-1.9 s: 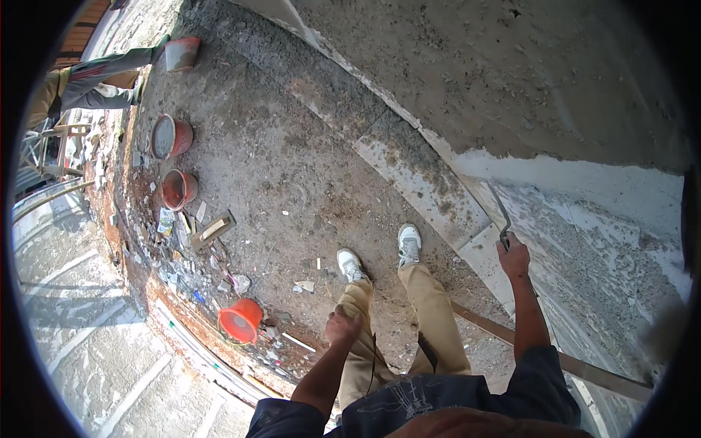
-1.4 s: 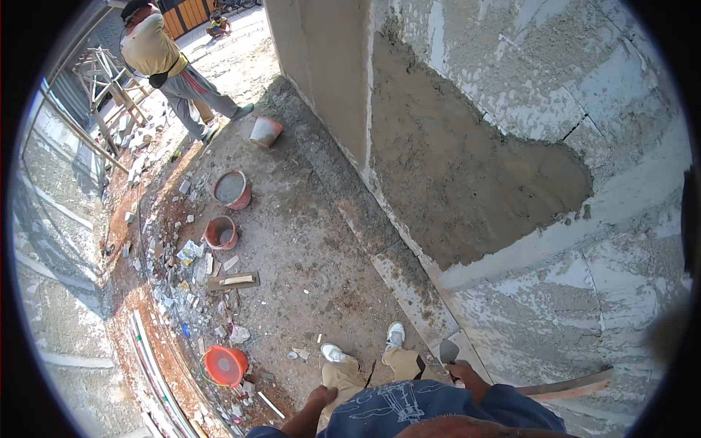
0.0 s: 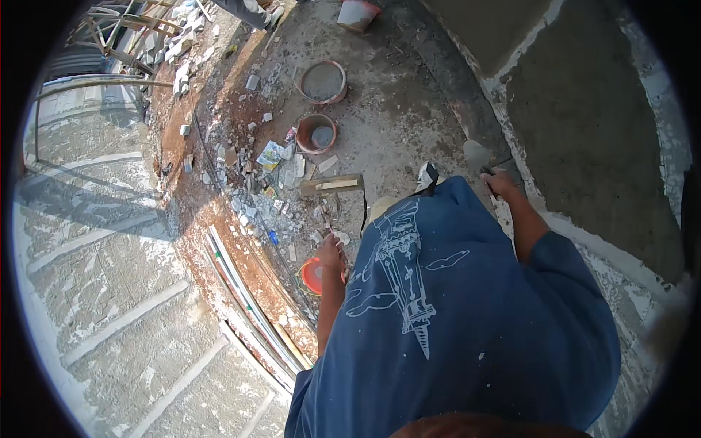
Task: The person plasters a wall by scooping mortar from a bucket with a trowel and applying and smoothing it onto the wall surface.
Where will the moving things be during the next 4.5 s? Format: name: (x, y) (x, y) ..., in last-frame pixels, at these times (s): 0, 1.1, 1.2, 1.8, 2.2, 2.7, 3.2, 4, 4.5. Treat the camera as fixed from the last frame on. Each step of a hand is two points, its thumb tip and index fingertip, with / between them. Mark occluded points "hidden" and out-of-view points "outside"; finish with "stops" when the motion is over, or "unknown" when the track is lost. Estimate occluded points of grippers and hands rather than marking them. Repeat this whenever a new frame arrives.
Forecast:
steel trowel with black handle: (480, 161) (427, 193) (427, 193) (398, 203) (349, 178) (357, 160) (446, 127) (466, 161) (422, 175)
red mortar bucket with green handle grip: (323, 83) (323, 83) (323, 83) (345, 83) (393, 106) (414, 156) (414, 165) stops
left hand: (332, 232)/(334, 231) (297, 78)/(284, 85) (299, 78)/(288, 87) (347, 72)/(338, 79) (392, 108)/(382, 105) (396, 154)/(405, 148) (390, 68)/(399, 60) (396, 40)/(405, 38) (395, 36)/(405, 36)
right hand: (485, 173)/(490, 178) (417, 199)/(422, 206) (417, 198)/(422, 206) (382, 208)/(388, 216) (330, 177)/(336, 185) (338, 149)/(337, 158) (429, 123)/(426, 130) (460, 149)/(454, 153) (416, 163)/(411, 171)

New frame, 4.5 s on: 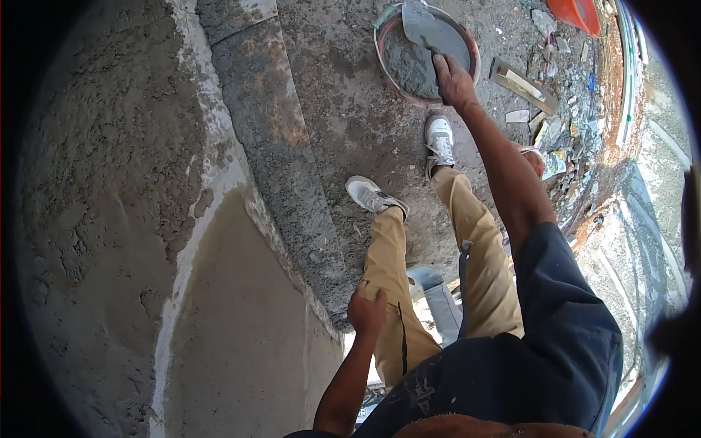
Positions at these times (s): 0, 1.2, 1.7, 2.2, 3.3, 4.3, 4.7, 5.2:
steel trowel with black handle: (422, 33) (450, 83) (460, 77) (426, 74) (449, 75) (440, 64) (449, 91) (451, 81)
left hand: (382, 287)/(363, 279) (388, 279)/(368, 274) (394, 275)/(375, 271) stops
right hand: (428, 57)/(439, 48) (445, 105)/(452, 98) (475, 104)/(471, 98) (425, 85)/(429, 88) (472, 113)/(466, 98) (448, 73)/(441, 58) (464, 113)/(460, 93) (477, 121)/(472, 102)

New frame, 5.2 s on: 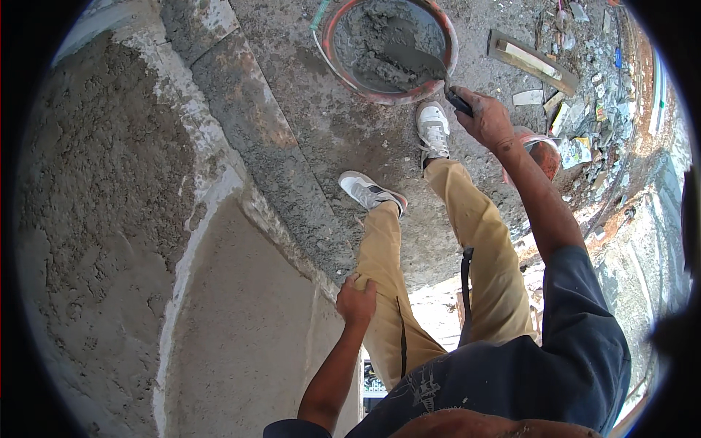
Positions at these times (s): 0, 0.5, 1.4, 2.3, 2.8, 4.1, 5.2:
steel trowel with black handle: (425, 67) (423, 103) (409, 80) (414, 71) (517, 13) (433, 28) (210, 199)
left hand: (372, 279)/(357, 273) (371, 279)/(357, 273) (370, 279)/(356, 273) (369, 280)/(354, 274) (370, 276)/(355, 270) (393, 299)/(357, 289) (364, 295)/(346, 287)
right hand: (461, 112)/(454, 89) (462, 138)/(453, 122) (442, 121)/(438, 102) (444, 92)/(441, 85) (520, 54)/(515, 45) (438, 72)/(430, 62) (236, 222)/(239, 209)

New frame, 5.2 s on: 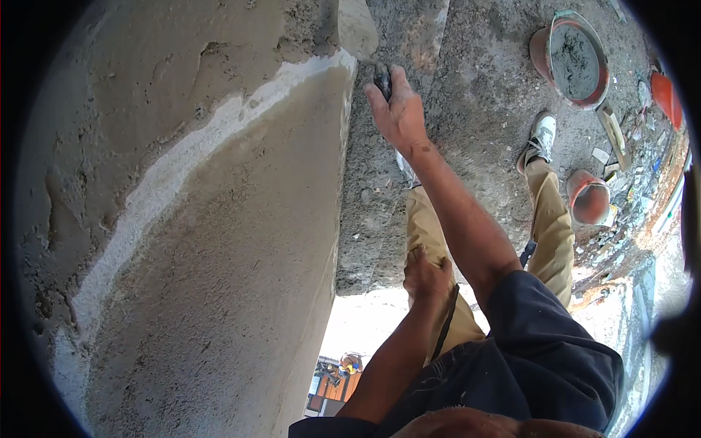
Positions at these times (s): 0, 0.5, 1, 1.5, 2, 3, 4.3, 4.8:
steel trowel with black handle: (361, 42) (337, 107) (333, 77) (349, 21) (298, 46) (330, 52) (556, 69) (593, 86)
left hand: (444, 257)/(419, 244) (445, 259)/(421, 245) (441, 257)/(415, 244) (435, 253)/(411, 240) (433, 251)/(409, 237) (433, 251)/(407, 235) (447, 248)/(419, 236) (450, 248)/(421, 235)
right hand: (374, 89)/(386, 79) (347, 146)/(351, 136) (335, 135)/(338, 124) (345, 48)/(352, 46) (301, 125)/(309, 104) (334, 91)/(341, 76) (558, 81)/(560, 73) (580, 110)/(579, 103)

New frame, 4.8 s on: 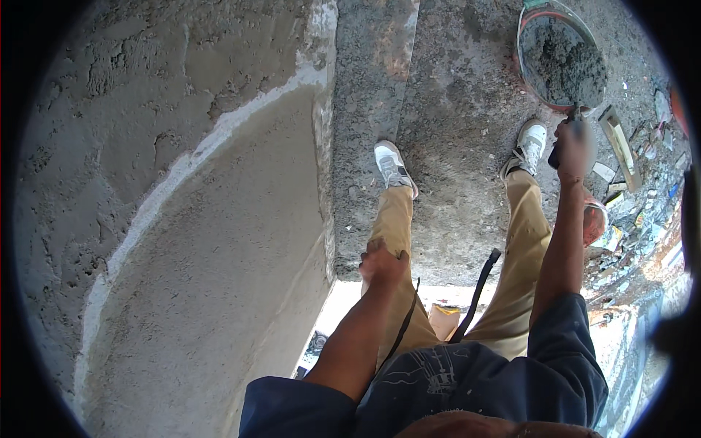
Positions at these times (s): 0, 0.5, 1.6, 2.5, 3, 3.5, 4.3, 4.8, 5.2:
steel trowel with black handle: (578, 90) (230, 99) (257, 114) (244, 147) (292, 54) (210, 153) (193, 188) (571, 86) (579, 90)
left hand: (404, 252)/(379, 237) (395, 251)/(369, 237) (380, 258)/(365, 242) (378, 246)/(358, 229) (377, 252)/(361, 237) (384, 255)/(372, 233) (384, 249)/(364, 234) (395, 251)/(372, 235) (401, 249)/(377, 234)
right hand: (559, 119)/(561, 111) (239, 165)/(249, 145) (270, 166)/(280, 156) (264, 197)/(268, 181) (299, 95)/(305, 87) (230, 219)/(237, 202) (238, 232)/(240, 211) (568, 120)/(577, 106) (589, 129)/(589, 120)

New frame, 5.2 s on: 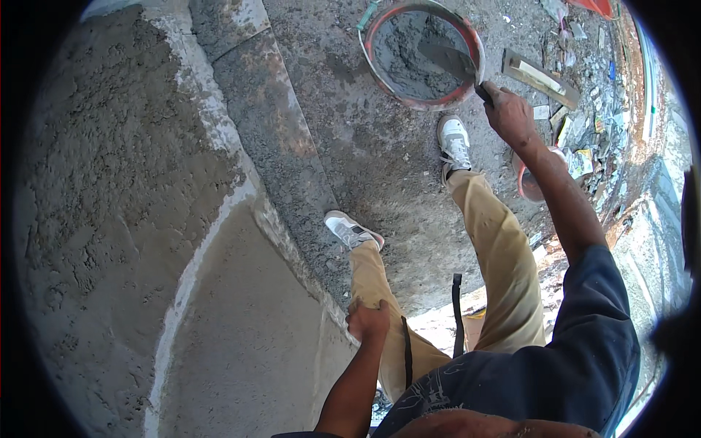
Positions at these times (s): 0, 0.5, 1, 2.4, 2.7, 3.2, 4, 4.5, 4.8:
steel trowel with black handle: (458, 65) (431, 68) (486, 48) (446, 62) (439, 78) (433, 75) (87, 167) (463, 42) (459, 68)
left hand: (383, 300)/(358, 297) (392, 291)/(364, 290) (395, 303)/(352, 295) (363, 275)/(334, 268) (362, 274)/(332, 268) (364, 270)/(334, 263) (358, 276)/(336, 269) (354, 273)/(328, 268) (354, 273)/(327, 266)
right hand: (489, 94)/(484, 85) (448, 92)/(448, 83) (489, 86)/(478, 74) (472, 92)/(468, 82) (446, 94)/(451, 84) (446, 106)/(451, 92) (129, 220)/(124, 194) (468, 68)/(468, 65) (483, 105)/(483, 96)

